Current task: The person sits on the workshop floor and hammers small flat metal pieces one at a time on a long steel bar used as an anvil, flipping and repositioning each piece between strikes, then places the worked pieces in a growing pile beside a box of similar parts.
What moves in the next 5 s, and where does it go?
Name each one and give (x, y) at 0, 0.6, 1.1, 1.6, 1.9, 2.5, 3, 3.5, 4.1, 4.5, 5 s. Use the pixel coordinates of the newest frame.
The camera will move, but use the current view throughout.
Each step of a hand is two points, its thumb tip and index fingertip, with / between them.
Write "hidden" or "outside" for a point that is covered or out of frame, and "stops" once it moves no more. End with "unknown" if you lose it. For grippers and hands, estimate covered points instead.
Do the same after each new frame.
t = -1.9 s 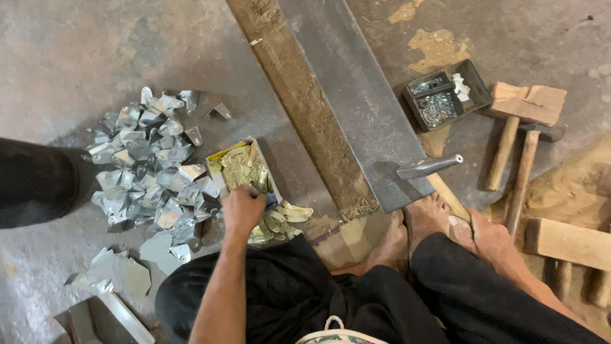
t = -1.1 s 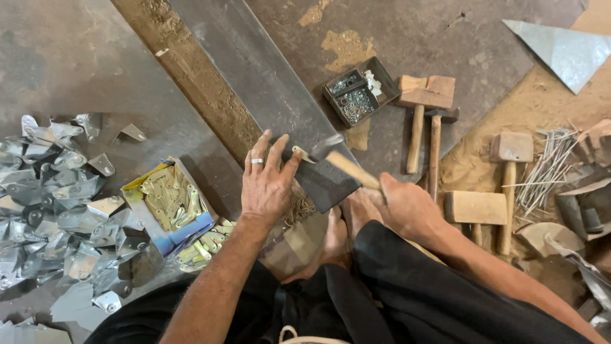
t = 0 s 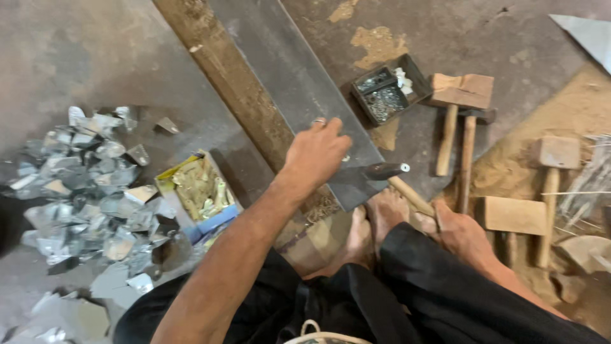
steel hammer with wooden handle: (411, 195) (418, 163) (435, 140) outside (394, 137) (573, 126) (388, 201) (381, 198) stops
small flat brass strip: (344, 158) (327, 145) (327, 146) (291, 187) (238, 201) (109, 271) (311, 208) (303, 170) (298, 142) (296, 132) (294, 139)
dark metal punch: (380, 87) (380, 87) (380, 87) (380, 87) hidden hidden hidden hidden (421, 90) (420, 88) (419, 85)
left hand: (337, 149)/(338, 150) (319, 143)/(307, 145) (322, 144)/(310, 147) (281, 186)/(283, 180) (235, 194)/(241, 194) (90, 213)/(106, 216) (281, 160)/(281, 154) (309, 141)/(300, 147) (301, 143)/(303, 137) (299, 133)/(299, 126) (295, 133)/(295, 134)
right hand: (435, 224)/(436, 216) (435, 197)/(446, 199) (437, 179)/(436, 172) (596, 136)/(557, 146) (382, 157)/(396, 152) (568, 170)/(569, 175) (391, 213)/(387, 199) (387, 96)/(371, 82) (387, 104)/(382, 98) (404, 93)/(399, 87) (370, 125)/(364, 123)

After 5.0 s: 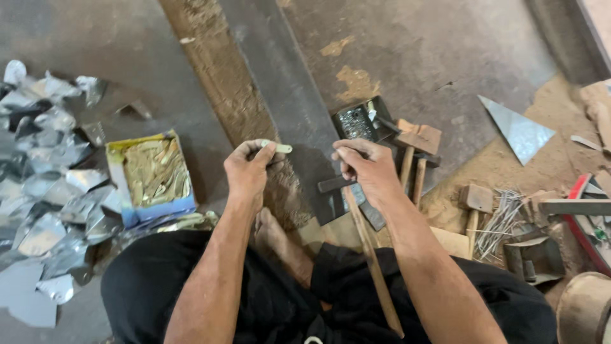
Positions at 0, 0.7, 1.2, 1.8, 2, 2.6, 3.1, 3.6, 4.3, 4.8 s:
steel hammer with wooden handle: (358, 218) (358, 218) (351, 191) (344, 231) (346, 230) (348, 236) (367, 230) (366, 232) (365, 199) (347, 155)
small flat brass strip: (280, 148) (293, 163) (292, 163) (287, 150) stops
small flat brass strip: hidden hidden hidden hidden hidden (256, 185) (286, 173) (285, 171) (289, 169) (284, 152)
left hand: (271, 145)/(270, 146) (287, 161)/(283, 162) (286, 161)/(281, 163) (233, 198)/(229, 192) (226, 209)/(230, 204) (256, 185)/(254, 185) (281, 172)/(277, 172) (283, 169)/(279, 170) (286, 171)/(277, 173) (277, 153)/(267, 153)
right hand: (343, 150)/(337, 148) (363, 261)/(377, 247) (369, 235)/(368, 232) (346, 262)/(336, 276) (346, 257)/(334, 272) (354, 268)/(346, 280) (378, 264)/(369, 284) (377, 266)/(366, 284) (370, 238)/(362, 246) (363, 189)/(375, 193)

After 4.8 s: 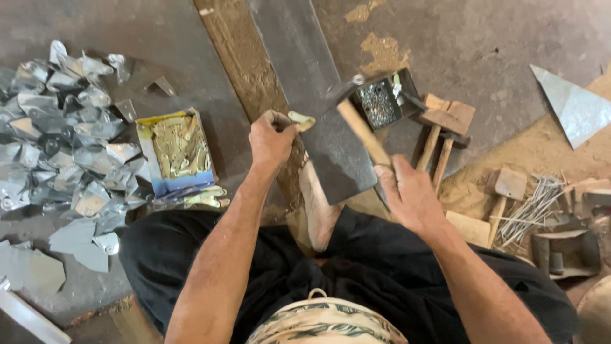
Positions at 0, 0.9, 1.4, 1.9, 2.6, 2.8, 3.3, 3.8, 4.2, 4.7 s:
steel hammer with wooden handle: (364, 134) (371, 87) (370, 152) (362, 93) (361, 124) (362, 116) (376, 196) stops
small flat brass strip: (305, 126) (306, 128) (306, 129) (306, 129) (307, 131) (307, 131) (285, 99) stops
small flat brass strip: hidden hidden hidden hidden hidden hidden hidden hidden (284, 143) (302, 139)
left hand: (296, 128)/(287, 127) (295, 135)/(284, 137) (295, 137)/(285, 139) (296, 138)/(284, 140) (295, 136)/(284, 138) (296, 137)/(284, 137) (265, 138)/(255, 137) (256, 190)/(251, 178) (276, 142)/(275, 137) (295, 135)/(292, 134)
right hand: (380, 169)/(393, 173) (384, 146)/(390, 158) (380, 177)/(391, 177) (378, 145)/(396, 146) (370, 161)/(379, 165) (384, 163)/(400, 161) (408, 215)/(401, 209) (386, 198)/(382, 199) (336, 149)/(331, 141) (363, 133)/(359, 128)

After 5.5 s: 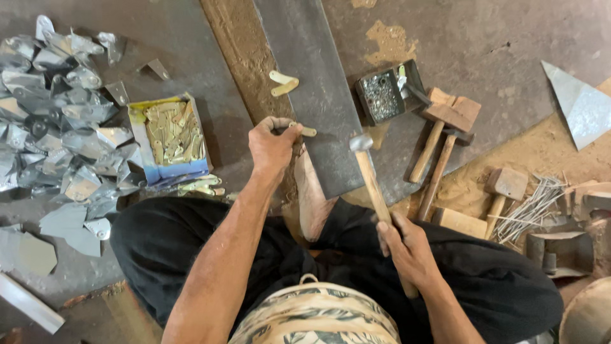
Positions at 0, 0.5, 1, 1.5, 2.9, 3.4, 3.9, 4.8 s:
steel hammer with wooden handle: (372, 184) (348, 166) (356, 171) (350, 163) (377, 187) (379, 186) (379, 186) (384, 185)
small flat brass strip: hidden hidden hidden hidden (225, 173) (225, 192) (249, 173) (297, 136)
left hand: (297, 124)/(292, 124) (298, 127)/(292, 128) (299, 123)/(294, 124) (301, 123)/(295, 125) (231, 186)/(225, 160) (228, 200)/(221, 194) (286, 166)/(288, 157) (290, 137)/(291, 146)
right hand: (378, 221)/(372, 220) (367, 205)/(377, 198) (370, 206)/(376, 201) (363, 200)/(371, 197) (371, 219)/(375, 217) (369, 220)/(373, 218) (372, 221)/(374, 220) (378, 223)/(374, 225)

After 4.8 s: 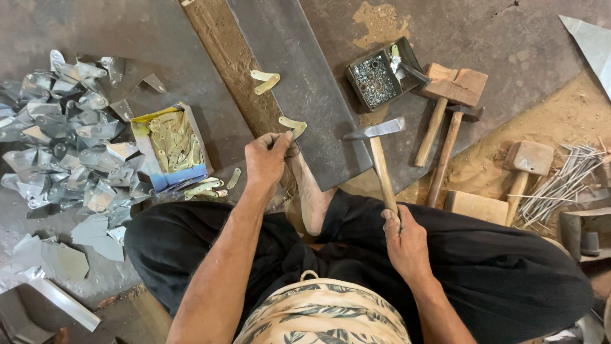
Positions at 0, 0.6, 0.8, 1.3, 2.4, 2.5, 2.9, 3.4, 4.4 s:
steel hammer with wooden handle: (383, 172) (388, 174) (389, 173) (391, 172) (390, 172) (390, 173) (384, 169) (364, 158) (395, 156)
small flat brass strip: (297, 132) (301, 132) (301, 131) (304, 130) (304, 131) (303, 131) (306, 130) (310, 129) (311, 126)
left hand: (289, 133)/(293, 143) (293, 133)/(295, 145) (294, 132)/(295, 145) (296, 132)/(291, 141) (296, 130)/(296, 142) (295, 130)/(296, 141) (298, 129)/(292, 142) (305, 129)/(298, 140) (305, 130)/(301, 140)
right hand: (389, 212)/(386, 215) (393, 212)/(389, 217) (392, 212)/(389, 218) (394, 212)/(388, 219) (394, 211)/(390, 219) (394, 212)/(390, 219) (393, 209)/(399, 205) (375, 195)/(386, 187) (384, 191)/(392, 176)

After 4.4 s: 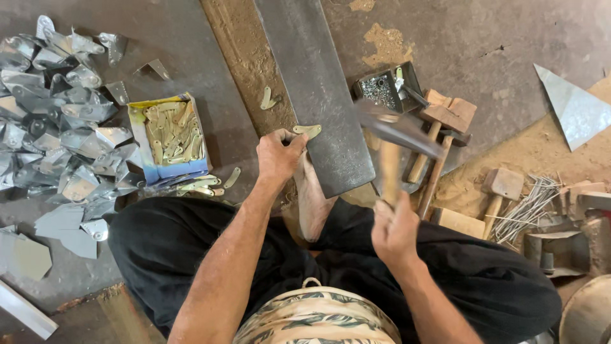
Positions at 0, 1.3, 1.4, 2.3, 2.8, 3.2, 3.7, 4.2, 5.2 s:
steel hammer with wooden handle: (390, 170) (381, 103) (366, 120) (394, 161) (362, 148) (368, 184) stops
small flat brass strip: (312, 133) (312, 136) (313, 135) (314, 137) (305, 125) (296, 73) stops
left hand: (303, 136)/(298, 145) (299, 142)/(292, 150) (299, 142)/(292, 150) (299, 141)/(292, 148) (292, 125)/(288, 133) (255, 74)/(246, 84) (235, 70)/(226, 67) (235, 112)/(223, 103) (292, 122)/(288, 120)
right hand: (381, 203)/(387, 189) (390, 151)/(391, 161) (386, 165)/(401, 167) (389, 181)/(394, 171) (367, 183)/(379, 191) (402, 197)/(393, 199) (391, 191)/(383, 189) (395, 190)/(393, 178) (357, 153)/(354, 147)

